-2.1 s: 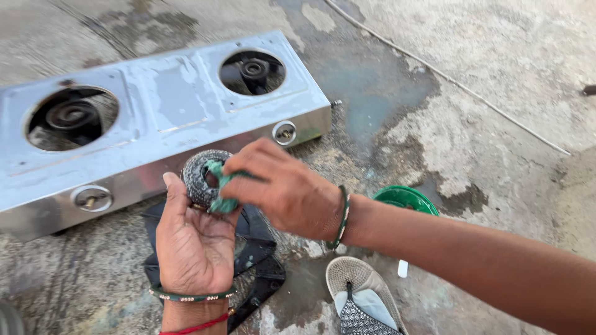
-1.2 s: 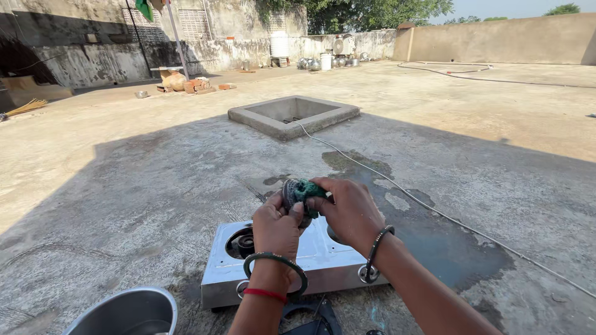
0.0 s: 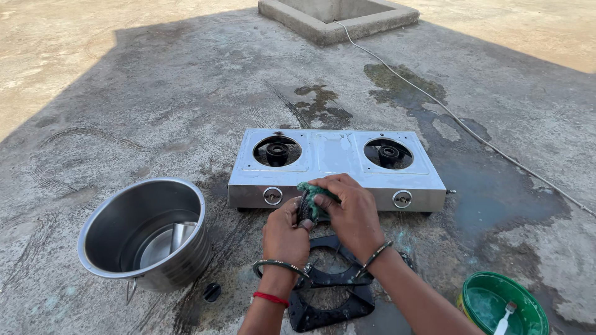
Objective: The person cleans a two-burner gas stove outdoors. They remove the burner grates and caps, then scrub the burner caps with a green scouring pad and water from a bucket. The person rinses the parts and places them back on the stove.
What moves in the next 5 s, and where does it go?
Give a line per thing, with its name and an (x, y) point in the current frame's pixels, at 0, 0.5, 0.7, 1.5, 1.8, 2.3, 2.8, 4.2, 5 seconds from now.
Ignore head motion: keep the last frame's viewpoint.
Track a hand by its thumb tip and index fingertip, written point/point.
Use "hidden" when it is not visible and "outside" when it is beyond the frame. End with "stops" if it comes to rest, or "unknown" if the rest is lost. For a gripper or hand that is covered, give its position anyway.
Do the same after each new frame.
round black burner cap: (306, 208) (307, 209) (311, 209) (298, 221) (312, 214) (310, 218) (293, 213) (290, 219) (309, 214)
green scouring pad: (316, 198) (317, 201) (322, 203) (292, 208) (328, 210) (325, 213) (312, 212) (291, 208) (321, 209)
left hand: (309, 224)/(308, 199) (308, 226)/(311, 201) (310, 230)/(314, 202) (306, 223)/(305, 213) (322, 229)/(317, 210) (320, 228)/(315, 212) (304, 227)/(292, 210) (306, 221)/(303, 209) (311, 227)/(306, 215)
right hand: (314, 199)/(310, 184) (317, 199)/(314, 183) (320, 201)/(321, 187) (306, 219)/(294, 202) (327, 200)/(319, 194) (325, 218)/(320, 200) (313, 213)/(307, 199) (307, 224)/(292, 197) (327, 217)/(310, 192)

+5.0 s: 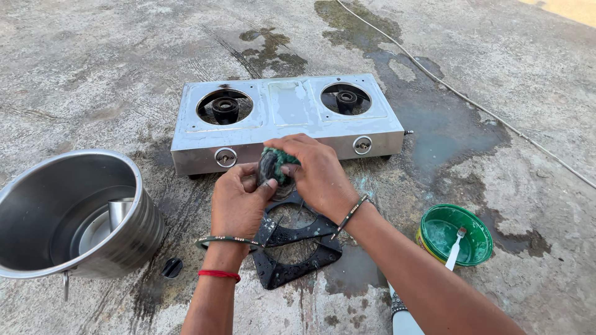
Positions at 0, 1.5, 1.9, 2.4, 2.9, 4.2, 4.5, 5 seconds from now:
round black burner cap: (269, 169) (264, 166) (270, 164) (267, 165) (267, 169) (264, 172) (253, 186) (251, 192)
green scouring pad: (281, 163) (276, 176) (286, 161) (301, 163) (279, 161) (282, 167) (269, 182) (251, 184)
left hand: (273, 183)/(266, 170) (275, 174)/(265, 152) (278, 172)/(273, 155) (265, 165)/(263, 152) (262, 167)/(264, 156) (258, 174)/(251, 168) (247, 175)/(252, 172) (236, 178)/(245, 179)
right hand: (289, 171)/(267, 144) (274, 173)/(265, 168) (283, 169)/(280, 145) (309, 165)/(298, 147) (289, 159)/(277, 143) (287, 170)/(278, 159) (279, 183)/(268, 175) (262, 194)/(254, 188)

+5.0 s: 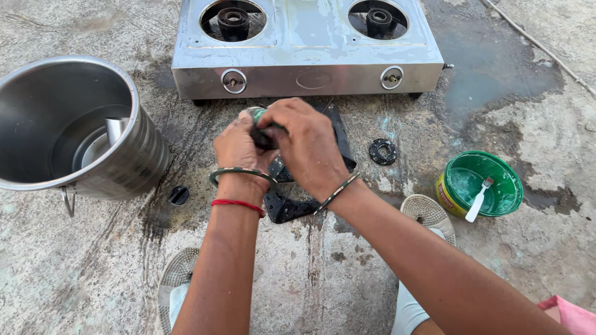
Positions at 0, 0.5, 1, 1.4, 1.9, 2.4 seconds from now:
round black burner cap: (260, 130) (278, 129) (278, 137) (260, 155) (264, 162) (240, 154)
green scouring pad: (260, 117) (294, 121) (307, 117) (259, 136) (268, 150) (249, 167)
left hand: (243, 113)/(253, 115) (268, 121)/(266, 119) (259, 136)/(262, 124) (233, 116)/(260, 120) (221, 126)/(270, 130) (179, 132)/(241, 123)
right hand: (272, 129)/(264, 122) (296, 123)/(286, 109) (306, 123)/(304, 106) (258, 146)/(258, 132) (284, 159)/(268, 149) (260, 176)/(249, 165)

